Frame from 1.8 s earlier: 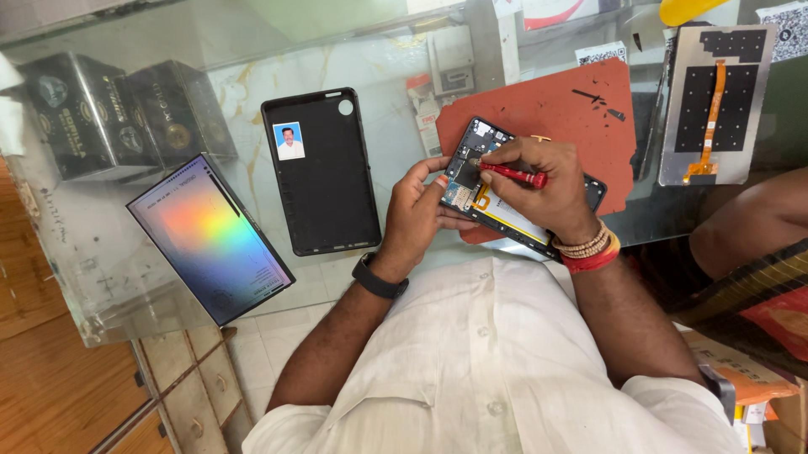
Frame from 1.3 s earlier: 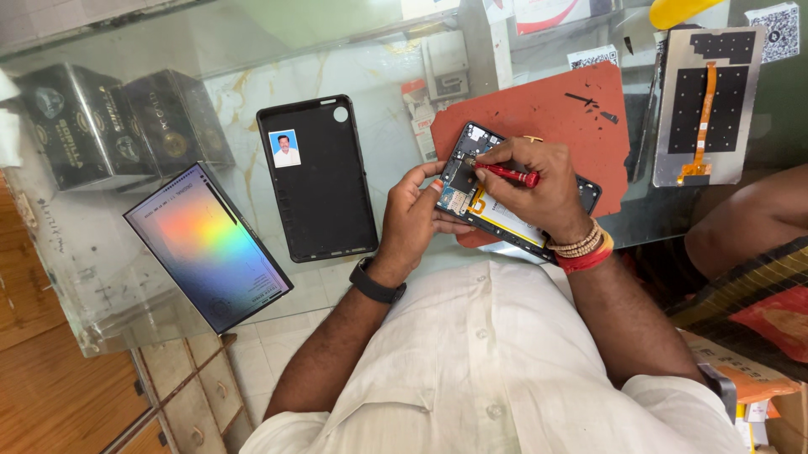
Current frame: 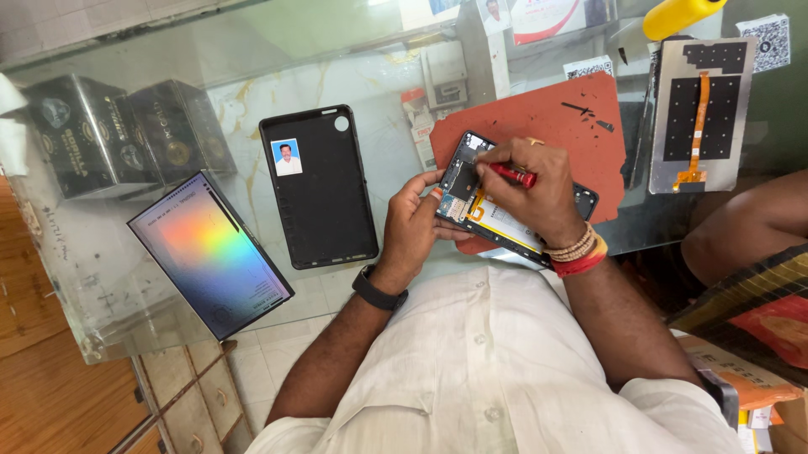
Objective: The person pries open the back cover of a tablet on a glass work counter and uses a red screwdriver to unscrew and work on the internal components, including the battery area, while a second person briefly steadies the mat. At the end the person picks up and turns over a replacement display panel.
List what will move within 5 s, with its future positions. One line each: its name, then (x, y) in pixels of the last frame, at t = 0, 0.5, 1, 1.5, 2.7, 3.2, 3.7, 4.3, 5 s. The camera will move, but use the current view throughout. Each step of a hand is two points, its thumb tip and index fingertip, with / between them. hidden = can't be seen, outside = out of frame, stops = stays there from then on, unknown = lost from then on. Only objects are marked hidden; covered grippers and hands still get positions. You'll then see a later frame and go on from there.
opened tablet with exposed battery: (510, 206) (518, 201) (515, 210) (512, 204) (520, 217) (514, 233) (486, 210) (515, 261) (503, 243)
red screwdriver: (508, 173) (533, 159) (504, 176) (498, 174) (591, 236) (641, 269) (595, 265) (626, 242) (582, 224)
left hand: (436, 189)/(450, 174) (444, 183)/(455, 177) (461, 157)/(453, 186) (458, 154)/(452, 183) (464, 172)/(457, 198) (457, 200)/(454, 210) (418, 218)/(424, 221) (450, 257)/(456, 257) (466, 217)/(457, 220)
right hand: (483, 166)/(490, 159) (507, 153)/(517, 142) (484, 170)/(497, 160) (478, 167)/(491, 158) (577, 215)/(588, 219) (623, 245)/(637, 245) (589, 247)/(602, 245) (617, 249)/(617, 244) (561, 210)/(573, 204)

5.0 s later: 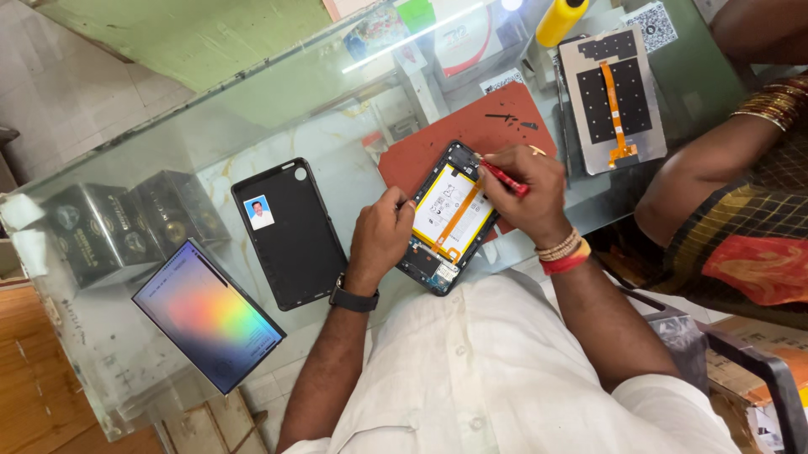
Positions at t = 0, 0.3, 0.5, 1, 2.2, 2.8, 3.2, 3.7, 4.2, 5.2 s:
opened tablet with exposed battery: (451, 218) (439, 196) (440, 194) (438, 202) (436, 202) (442, 208) (449, 192) (451, 193) (448, 191) (445, 190)
red screwdriver: (504, 178) (477, 154) (477, 155) (471, 163) (502, 187) (539, 208) (569, 196) (475, 184) (428, 179) (413, 197)
left hand: (410, 200)/(406, 206) (405, 181)/(401, 189) (406, 179)/(402, 187) (404, 189)/(401, 195) (404, 182)/(394, 197) (407, 187)/(398, 198) (412, 182)/(416, 180) (428, 200)/(440, 207) (392, 194)/(401, 190) (390, 195)/(399, 193)
right hand: (483, 169)/(491, 162) (459, 150)/(463, 141) (459, 151)/(465, 142) (452, 158)/(458, 151) (484, 174)/(494, 174) (524, 194)/(530, 193) (550, 181)/(559, 177) (455, 180)/(461, 170) (408, 181)/(408, 171) (393, 193)/(395, 183)

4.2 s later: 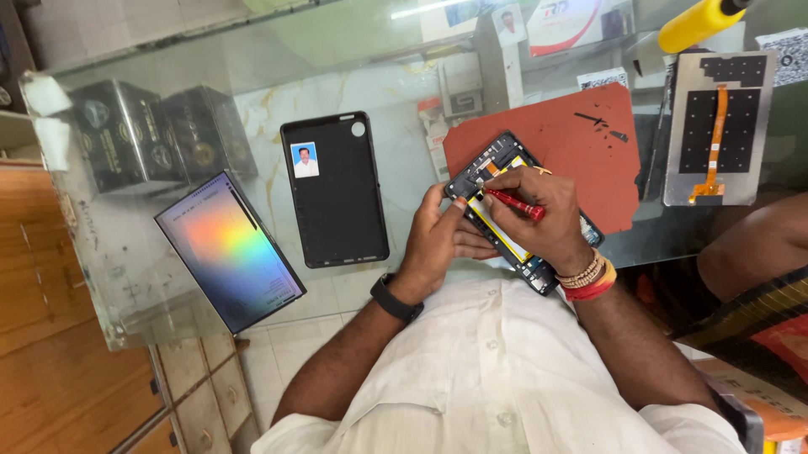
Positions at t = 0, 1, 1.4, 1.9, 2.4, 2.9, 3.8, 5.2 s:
opened tablet with exposed battery: (520, 213) (517, 211) (509, 210) (507, 207) (504, 207) (510, 222) (511, 228) (502, 222)
red screwdriver: (513, 202) (489, 216) (510, 188) (508, 180) (521, 172) (551, 169) hidden hidden
left hand: (458, 201)/(466, 196) (455, 201)/(463, 200) (454, 197)/(461, 199) (452, 195)/(457, 198) (451, 194)/(458, 187) (457, 191)/(462, 177) (456, 189)/(465, 173) (447, 186)/(456, 170)
right hand: (488, 196)/(492, 186) (466, 205)/(474, 196) (483, 175)/(487, 168) (490, 161)/(500, 155) (501, 162)/(507, 152) (545, 168)/(553, 163) (491, 187)/(485, 170) (486, 178)/(479, 159)

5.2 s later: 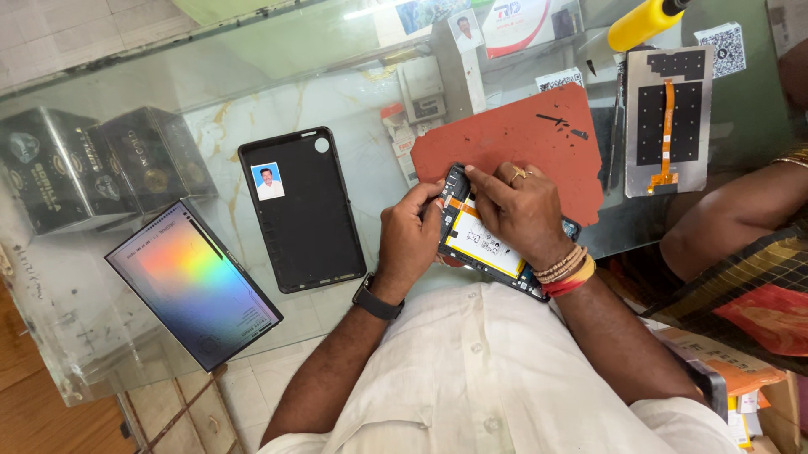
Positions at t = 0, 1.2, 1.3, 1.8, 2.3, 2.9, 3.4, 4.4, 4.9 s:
opened tablet with exposed battery: (496, 232) (509, 247) (509, 247) (508, 242) (507, 239) (499, 237) (496, 236) (500, 244) (499, 243)
left hand: (437, 200)/(443, 182) (445, 212)/(450, 198) (447, 212)/(450, 196) (446, 210)/(449, 191) (443, 208)/(447, 186) (440, 206)/(445, 182) (439, 207)/(443, 183) (439, 213)/(444, 190) (442, 212)/(443, 195)
right hand: (478, 189)/(469, 170) (545, 230)/(545, 216) (550, 233)/(549, 220) (565, 236)/(566, 224) (536, 221)/(535, 205) (503, 204)/(501, 189) (492, 199)/(490, 183) (487, 201)/(485, 186) (481, 196)/(484, 190)

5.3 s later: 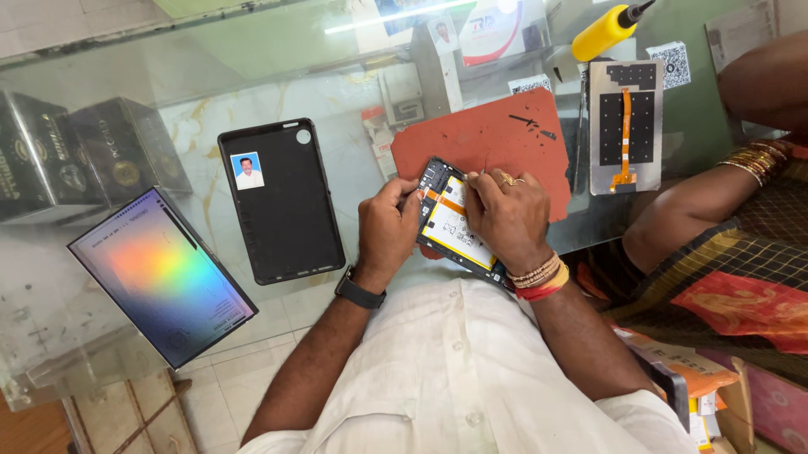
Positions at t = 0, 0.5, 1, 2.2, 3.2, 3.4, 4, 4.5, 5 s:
red screwdriver: hidden hidden hidden (443, 160) (429, 160) (437, 159) (531, 121) (564, 114) (561, 114)
right hand: (467, 178)/(475, 189) (452, 165)/(461, 177) (450, 163)/(463, 178) (449, 164)/(449, 156) (434, 165)/(446, 156) (438, 164)/(450, 154) (519, 124)/(527, 125) (538, 127)/(554, 125) (539, 126)/(556, 123)

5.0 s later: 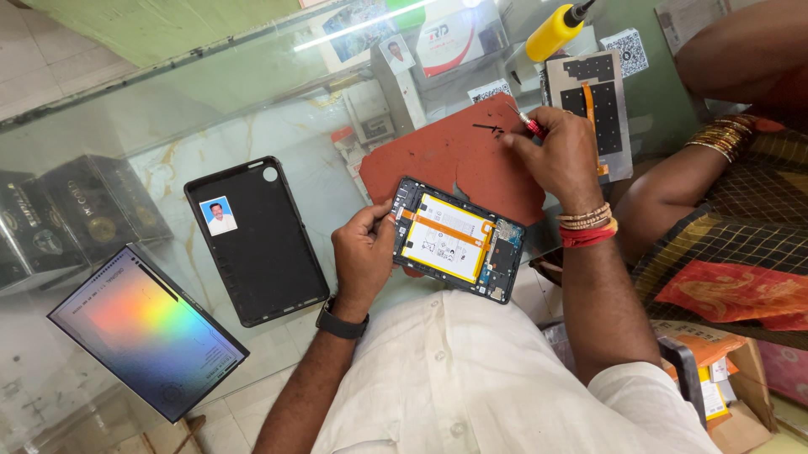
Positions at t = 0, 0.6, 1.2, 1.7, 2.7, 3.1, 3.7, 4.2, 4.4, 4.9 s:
opened tablet with exposed battery: (454, 240) (455, 241) (442, 246) (438, 243) (442, 241) stops
red screwdriver: (530, 124) (509, 143) (409, 186) (388, 193) (498, 138) (502, 138) (435, 176) (404, 194) (407, 193) (437, 170)
left hand: (391, 216)/(393, 203) (389, 217)/(392, 204) (381, 220)/(382, 205) (373, 218)/(378, 205) (379, 216)/(384, 205) (381, 213)/(385, 200) (382, 209)/(385, 197) (374, 212)/(379, 199) (374, 212)/(379, 198) (380, 208)/(383, 195)
right hand: (510, 138)/(527, 133) (483, 142)/(504, 145) (409, 190)/(413, 185) (405, 195)/(411, 193) (488, 147)/(500, 143) (491, 143)/(496, 135) (433, 184)/(431, 175) (418, 191)/(414, 176) (418, 194)/(418, 177) (439, 175)/(443, 164)

